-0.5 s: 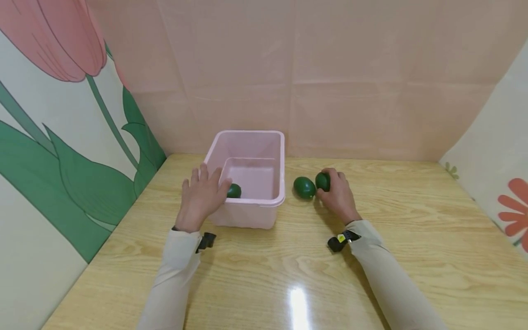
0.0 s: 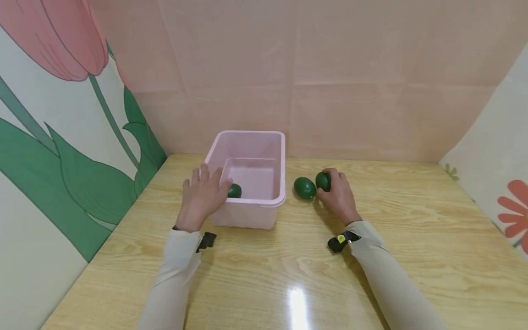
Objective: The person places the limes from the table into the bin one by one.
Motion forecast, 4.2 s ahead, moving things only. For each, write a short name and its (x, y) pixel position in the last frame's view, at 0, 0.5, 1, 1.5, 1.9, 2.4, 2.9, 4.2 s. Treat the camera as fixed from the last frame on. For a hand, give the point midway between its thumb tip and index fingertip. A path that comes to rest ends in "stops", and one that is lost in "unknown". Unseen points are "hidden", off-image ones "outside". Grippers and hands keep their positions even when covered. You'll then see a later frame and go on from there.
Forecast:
right hand: (332, 180) (331, 179) (331, 177) (330, 175) (330, 173) stops

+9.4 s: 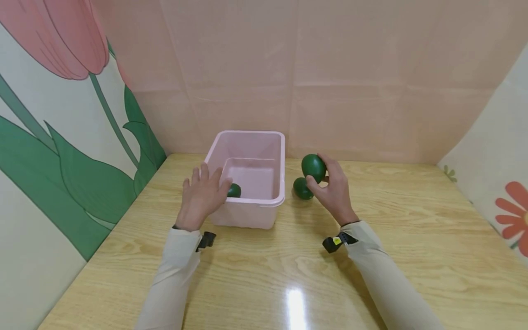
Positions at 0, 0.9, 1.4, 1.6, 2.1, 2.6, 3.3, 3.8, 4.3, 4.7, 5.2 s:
dark green lime: (314, 168) (312, 168) (312, 168) (312, 168) (310, 168) (310, 168) (308, 167) (307, 168) (304, 168) stops
right hand: (323, 165) (322, 165) (321, 165) (321, 166) (320, 165) (319, 165) (319, 165) (317, 166) (314, 167) stops

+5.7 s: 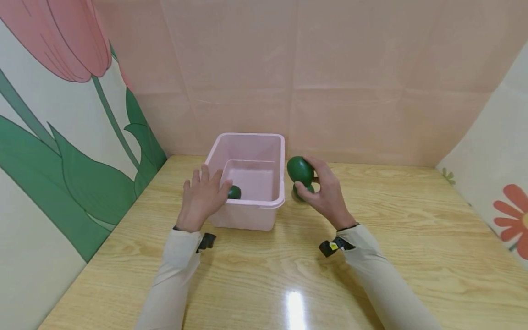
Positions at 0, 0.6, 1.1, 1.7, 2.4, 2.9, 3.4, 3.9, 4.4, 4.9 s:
dark green lime: (300, 171) (298, 171) (297, 171) (294, 172) (285, 168) (261, 195) hidden hidden hidden hidden
right hand: (310, 171) (308, 171) (306, 172) (306, 172) (303, 172) (298, 178) (301, 178) (303, 177) stops

